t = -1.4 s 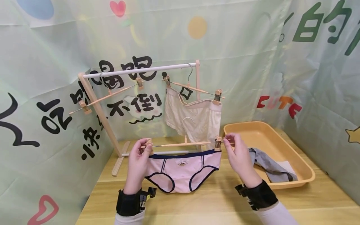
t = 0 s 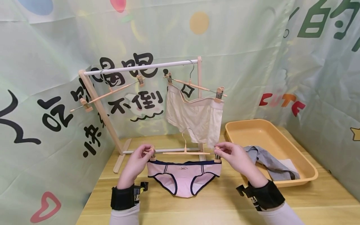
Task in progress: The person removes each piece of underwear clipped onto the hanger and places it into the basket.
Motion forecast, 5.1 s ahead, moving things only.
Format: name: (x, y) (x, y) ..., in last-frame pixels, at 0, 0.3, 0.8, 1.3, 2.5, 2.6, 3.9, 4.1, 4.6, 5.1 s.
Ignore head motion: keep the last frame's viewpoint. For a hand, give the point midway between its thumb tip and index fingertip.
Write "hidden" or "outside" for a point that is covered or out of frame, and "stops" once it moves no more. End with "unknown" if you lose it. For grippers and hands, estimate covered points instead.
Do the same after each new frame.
pink underwear with navy trim: (184, 177) (185, 177) (189, 177) (191, 178) (196, 179) (196, 179) (196, 178) (196, 178) (197, 184) (196, 192)
wooden clip hanger: (186, 153) (185, 153) (186, 154) (186, 154) (188, 160) stops
left hand: (156, 150) (156, 151) (159, 151) (176, 148) (190, 162) stops
right hand: (218, 149) (217, 150) (218, 149) (217, 149) (213, 156) stops

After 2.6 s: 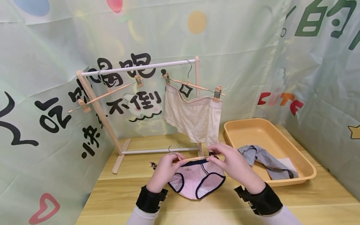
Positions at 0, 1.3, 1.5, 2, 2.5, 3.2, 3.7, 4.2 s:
pink underwear with navy trim: (195, 179) (194, 178) (194, 178) (195, 184) (195, 192) (194, 192) (193, 194) (194, 195)
left hand: (188, 162) (188, 161) (188, 162) (189, 162) (188, 161) (189, 162) (194, 165) (196, 169)
right hand: (211, 156) (211, 156) (211, 156) (211, 157) (211, 155) (210, 153) (196, 168) (196, 168)

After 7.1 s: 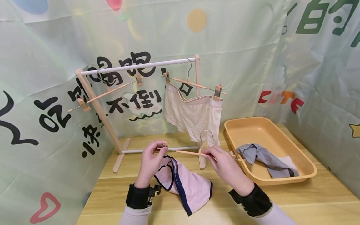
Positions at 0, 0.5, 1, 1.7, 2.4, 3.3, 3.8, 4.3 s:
wooden clip hanger: (200, 154) (200, 154) (200, 154) (200, 154) (199, 153) (196, 155) (188, 154) (178, 153)
left hand: (170, 146) (170, 146) (170, 147) (171, 147) (170, 150) (167, 148) (160, 146) (150, 145)

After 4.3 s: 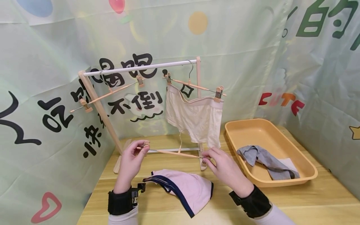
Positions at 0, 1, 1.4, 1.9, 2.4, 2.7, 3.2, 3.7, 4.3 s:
wooden clip hanger: (179, 154) (159, 143) (154, 138) (146, 131) (136, 117) (131, 109) (124, 96) (120, 90) (120, 87)
left hand: (151, 145) (130, 143) (123, 141) (115, 138) (105, 128) (100, 119) (93, 107) (90, 100) (91, 94)

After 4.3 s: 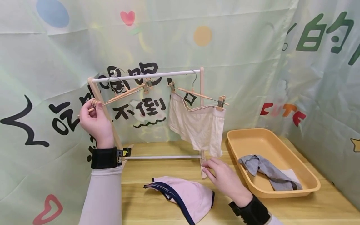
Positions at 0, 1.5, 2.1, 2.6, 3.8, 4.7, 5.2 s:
left hand: (99, 99) (105, 106) (107, 109) (105, 111) (123, 129) (152, 143) (162, 149)

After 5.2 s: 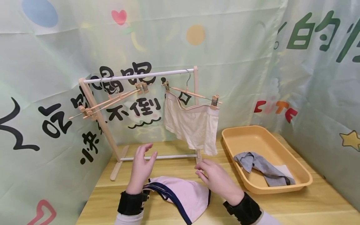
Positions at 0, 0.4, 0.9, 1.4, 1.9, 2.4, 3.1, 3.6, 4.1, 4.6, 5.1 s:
pink underwear with navy trim: (183, 196) (183, 196) (183, 196) (183, 196) (177, 196) (177, 191) (181, 187) (186, 178) (192, 162) (214, 145) (233, 136)
left hand: (157, 149) (161, 152) (166, 154) (169, 156) (170, 156) stops
right hand: (199, 172) (196, 176) (186, 191) (179, 200) (179, 200) (185, 196) (193, 191) (198, 179) (207, 164) (231, 147) (252, 139)

